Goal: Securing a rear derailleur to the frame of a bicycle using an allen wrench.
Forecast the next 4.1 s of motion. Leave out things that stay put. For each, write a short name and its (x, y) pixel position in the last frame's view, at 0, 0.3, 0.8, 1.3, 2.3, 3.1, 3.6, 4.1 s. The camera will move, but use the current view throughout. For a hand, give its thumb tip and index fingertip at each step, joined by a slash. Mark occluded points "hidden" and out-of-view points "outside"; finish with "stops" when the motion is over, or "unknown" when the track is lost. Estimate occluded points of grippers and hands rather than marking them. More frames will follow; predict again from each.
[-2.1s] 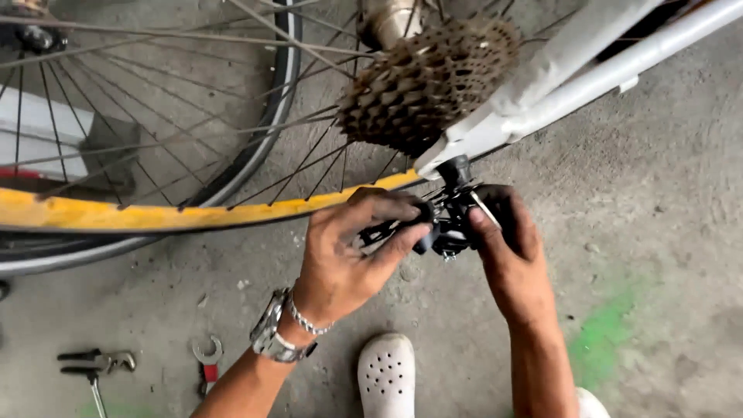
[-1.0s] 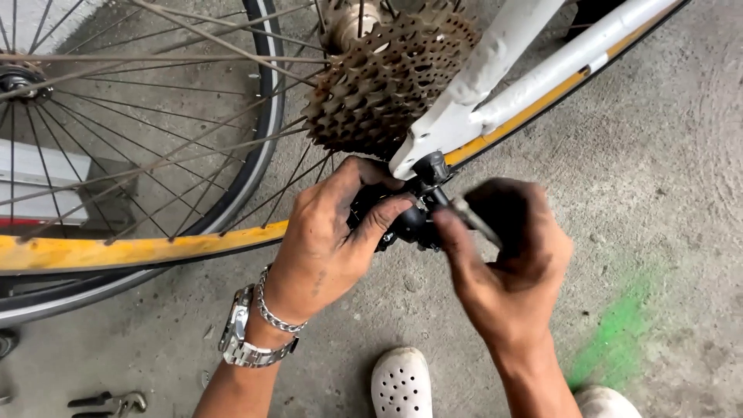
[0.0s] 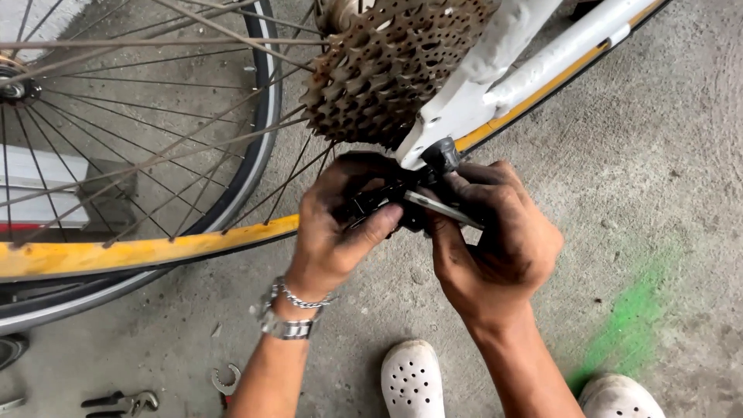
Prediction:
black rear derailleur: (392, 200) (389, 198) (393, 190) (402, 199) (400, 195) (391, 196) (379, 196) (375, 197)
allen wrench set: (450, 212) (452, 208) (463, 198) (464, 211) (466, 213) (460, 208) (450, 215) (452, 212)
right hand: (433, 199)/(447, 192) (434, 197)/(452, 192) (452, 189)/(453, 178) (438, 207)/(460, 184) (446, 197)/(462, 177) (440, 185)/(448, 182) (429, 197)/(455, 191) (439, 189)/(469, 168)

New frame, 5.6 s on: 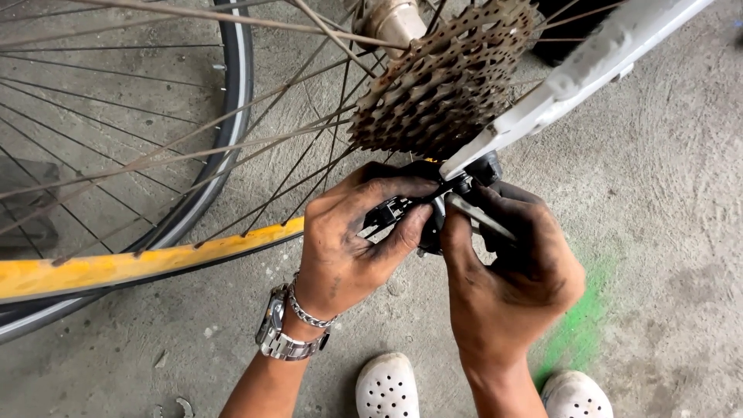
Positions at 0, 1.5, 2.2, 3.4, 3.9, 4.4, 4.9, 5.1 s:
black rear derailleur: (404, 209) (380, 209) (393, 216) stops
left hand: (429, 209)/(430, 184) (397, 211)/(397, 192) (417, 216)/(421, 186) (417, 221)/(421, 191) stops
right hand: (454, 204)/(481, 199) (438, 205)/(451, 217) (447, 209)/(469, 197) (454, 206)/(459, 205) (446, 208)/(451, 210) (446, 207)/(481, 191) (449, 210)/(453, 215) (438, 210)/(458, 196)

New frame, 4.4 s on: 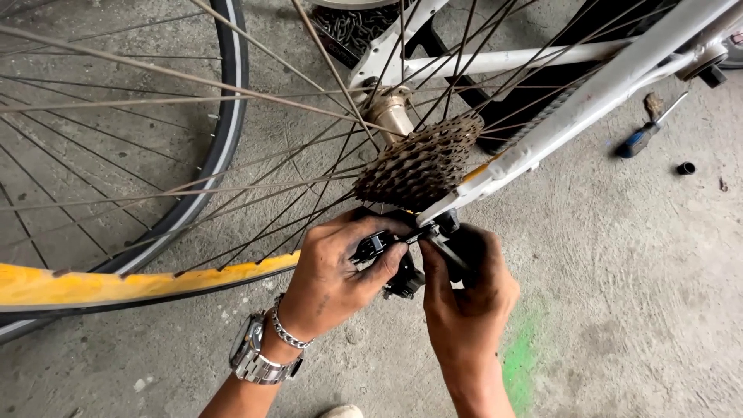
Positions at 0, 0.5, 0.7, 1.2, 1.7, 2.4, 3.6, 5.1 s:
allen wrench set: (450, 254) (447, 255) (444, 257) (445, 259) (453, 270) (453, 267) (448, 296) (471, 324)
right hand: (424, 245)/(451, 234) (427, 247)/(430, 251) (419, 247)/(434, 237) (425, 249)/(430, 250) (463, 269)/(451, 270) (442, 266)/(453, 263) (458, 256)/(435, 263) (478, 401)/(501, 408)

